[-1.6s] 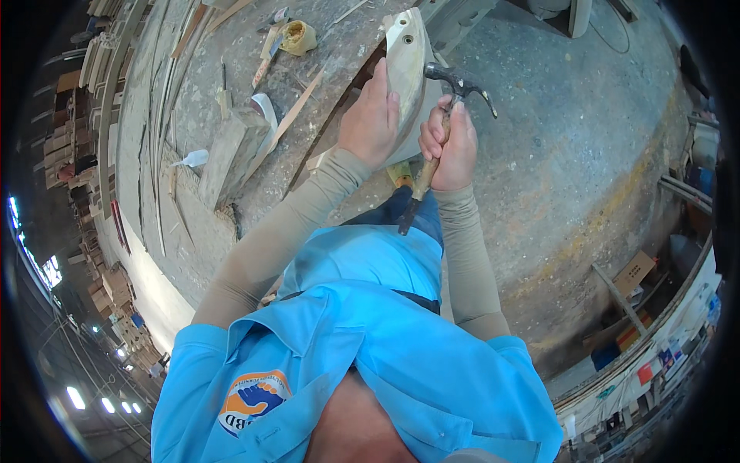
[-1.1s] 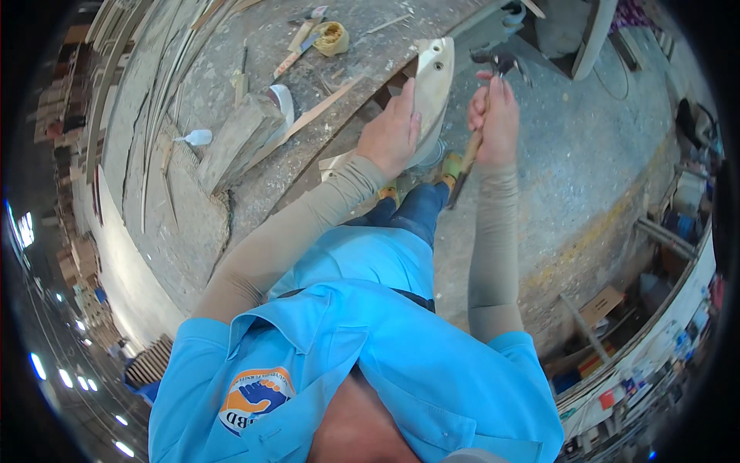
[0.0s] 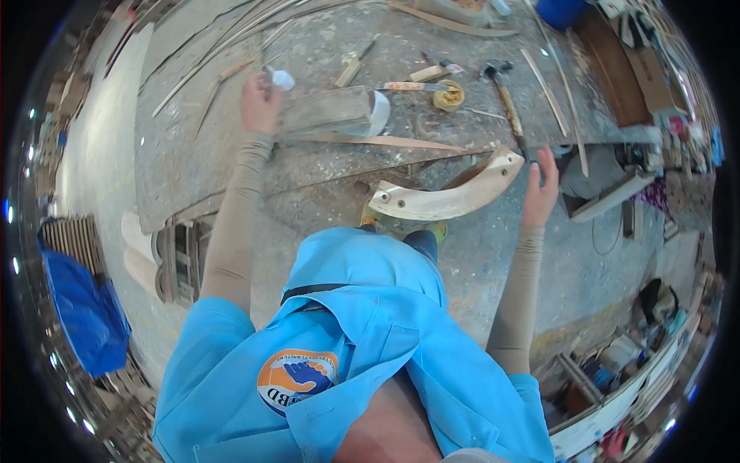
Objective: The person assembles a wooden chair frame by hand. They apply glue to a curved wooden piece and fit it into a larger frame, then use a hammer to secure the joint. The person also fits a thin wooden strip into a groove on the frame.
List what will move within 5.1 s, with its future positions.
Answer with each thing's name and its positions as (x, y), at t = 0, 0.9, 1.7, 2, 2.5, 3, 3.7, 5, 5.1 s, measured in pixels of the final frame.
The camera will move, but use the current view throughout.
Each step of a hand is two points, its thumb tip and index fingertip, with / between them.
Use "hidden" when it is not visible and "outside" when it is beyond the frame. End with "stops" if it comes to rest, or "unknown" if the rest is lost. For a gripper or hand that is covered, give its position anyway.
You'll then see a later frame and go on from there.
small white glue bottle: (281, 80) (234, 124) (247, 163) (272, 143) (346, 147) (361, 176) (360, 180) (358, 171) (358, 171)
left hand: (287, 87)/(272, 77) (246, 128)/(235, 114) (256, 172)/(247, 153) (282, 156)/(277, 132) (350, 161)/(356, 136) (362, 189)/(370, 168) (361, 193)/(369, 173) (360, 185)/(369, 166) (361, 185)/(374, 162)
right hand: (535, 162)/(546, 145) (471, 6)/(473, 6) (467, 3)/(469, 2) (516, 128)/(519, 127) (497, 223)/(499, 222) (498, 204)/(501, 203) (487, 218)/(496, 198) (481, 220)/(498, 192) (479, 222)/(498, 194)

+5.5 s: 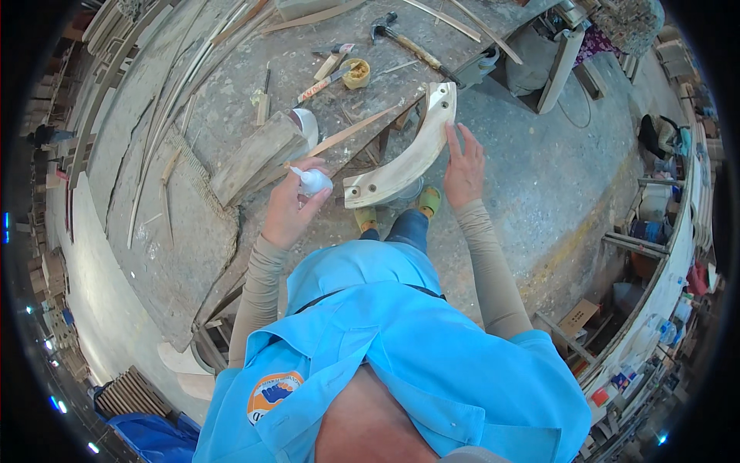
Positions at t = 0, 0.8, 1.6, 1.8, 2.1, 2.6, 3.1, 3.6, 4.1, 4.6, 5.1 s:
small white glue bottle: (313, 182) (328, 168) (362, 139) (362, 133) (375, 127) (394, 116) (399, 113) (396, 118) (401, 115) (402, 110) (398, 116)
left hand: (327, 193)/(321, 162) (335, 180)/(327, 156) (363, 143)/(364, 131) (359, 129)/(362, 125) (371, 121)/(372, 119) (394, 108)/(392, 107) (400, 104)/(399, 104) (397, 110)/(394, 109) (401, 106)/(400, 106) (405, 102)/(403, 102) (400, 107)/(398, 107)
right hand: (457, 159)/(450, 123) (453, 157)/(450, 122) (450, 167)/(442, 134) (450, 159)/(445, 126) (458, 163)/(465, 132) (405, 177)/(458, 157) (401, 178)/(455, 159) stops

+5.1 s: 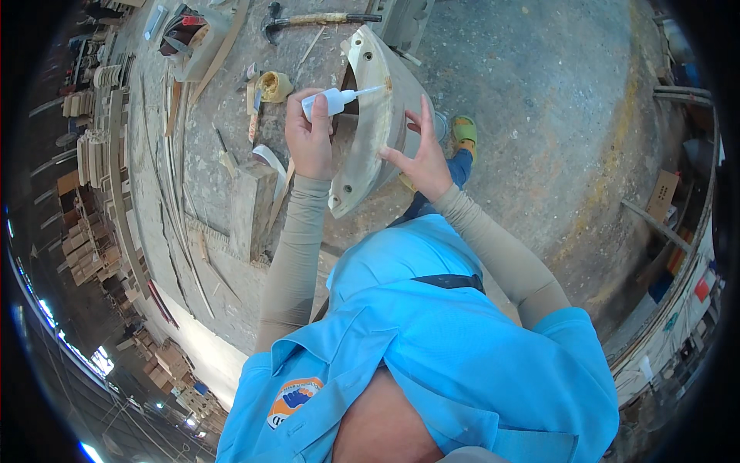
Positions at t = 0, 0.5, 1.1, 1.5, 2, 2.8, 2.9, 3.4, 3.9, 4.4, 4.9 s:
small white glue bottle: (328, 103) (328, 99) (331, 99) (315, 92) (301, 115) (285, 179) (285, 181) (290, 186) (290, 186) (293, 183) (296, 176)
left hand: (320, 95)/(323, 94) (320, 92)/(323, 90) (301, 97)/(329, 88) (281, 94)/(311, 81) (270, 116)/(297, 102) (257, 187)/(278, 168) (258, 187)/(279, 170) (263, 195)/(282, 175) (264, 196)/(282, 175) (266, 193)/(284, 175) (272, 184)/(292, 163)
right hand: (379, 155)/(427, 98) (381, 154)/(426, 97) (375, 159)/(422, 98) (374, 163)/(415, 100) (394, 152)/(412, 98) (556, 116)/(540, 48) (685, 275)/(681, 103) unknown

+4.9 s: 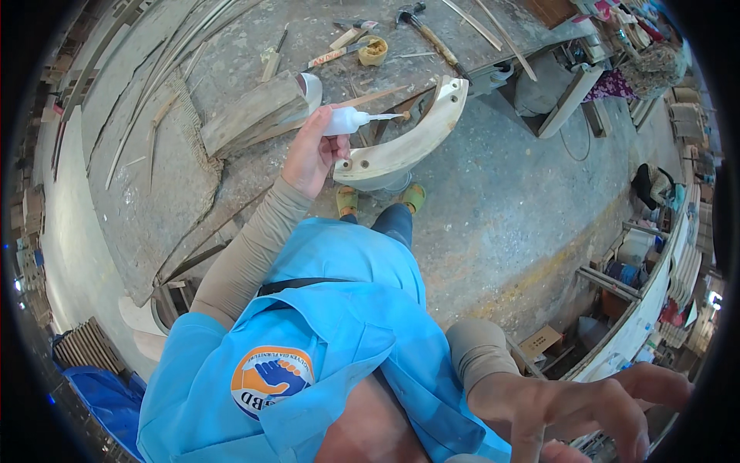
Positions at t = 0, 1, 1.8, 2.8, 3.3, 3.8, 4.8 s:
small white glue bottle: (343, 120) (369, 115) (417, 99) (404, 106) (392, 124) (389, 132) (399, 135)
left hand: (323, 108)/(347, 109) (347, 101)/(365, 103) (401, 84)/(419, 94) (390, 92)/(398, 94) (381, 113)/(384, 113) (387, 124)/(382, 125) (397, 131)/(387, 124)

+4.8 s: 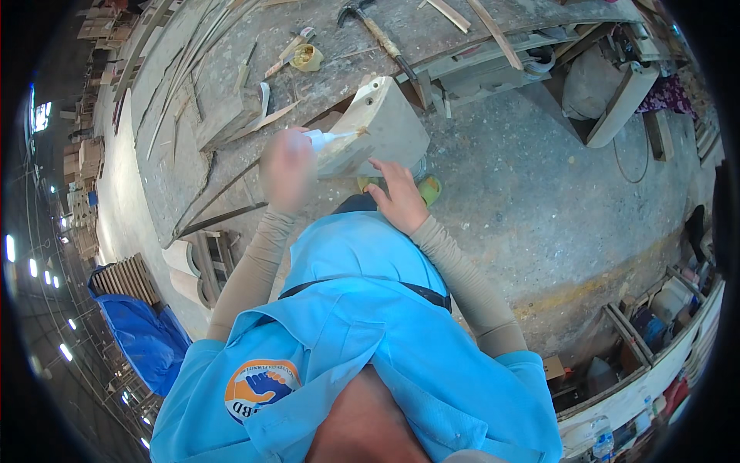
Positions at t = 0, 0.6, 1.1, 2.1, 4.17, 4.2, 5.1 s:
small white glue bottle: (314, 141) (312, 143) (297, 139) (227, 89) (218, 63) stops
left hand: (307, 139)/(306, 130) (308, 140)/(309, 132) (278, 137)/(295, 131) (226, 93)/(225, 87) (195, 100)/(181, 85) (195, 101)/(181, 85) (199, 117)/(188, 96)
right hand: (373, 190)/(373, 161) (373, 189)/(371, 163) (371, 189)/(372, 158) (357, 186)/(370, 150) (384, 274)/(407, 272) (384, 276)/(405, 274) (338, 175)/(322, 138)

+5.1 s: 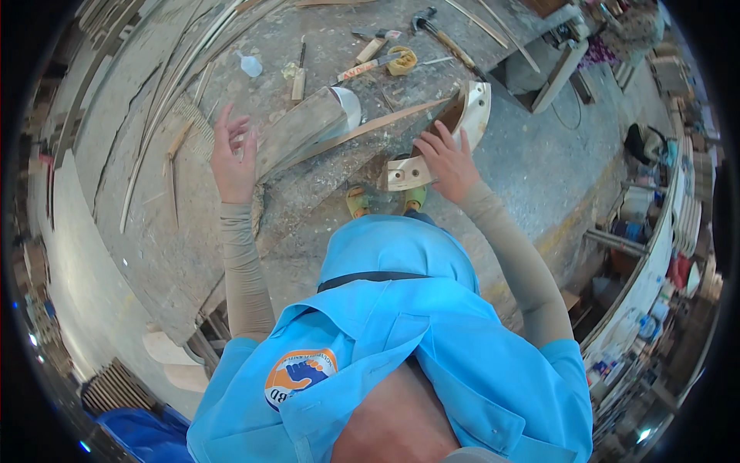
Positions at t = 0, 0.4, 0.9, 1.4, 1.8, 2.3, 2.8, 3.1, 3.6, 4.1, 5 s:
long curved wooden frame piece: (449, 141) (459, 160) (479, 163) (481, 163) (486, 189) (430, 291) (328, 343) (310, 367) (241, 347) (145, 240) (172, 211)
left hand: (251, 133)/(230, 103) (316, 192)/(310, 170) (439, 195)/(442, 160) (445, 194)/(447, 173) (426, 246)/(421, 221) (395, 335)/(378, 320) (363, 414)/(329, 406) (352, 435)/(320, 429) outside (181, 324)/(141, 311) (193, 284)/(160, 259)
right hand: (434, 177)/(420, 142) (472, 196)/(467, 174) (515, 196)/(512, 172) (520, 202)/(516, 178) (519, 240)/(506, 209) (514, 329)/(485, 309) (391, 309)/(380, 299) (348, 363)/(336, 360) (279, 406)/(263, 405) (185, 274)/(175, 273) (258, 203)/(247, 201)

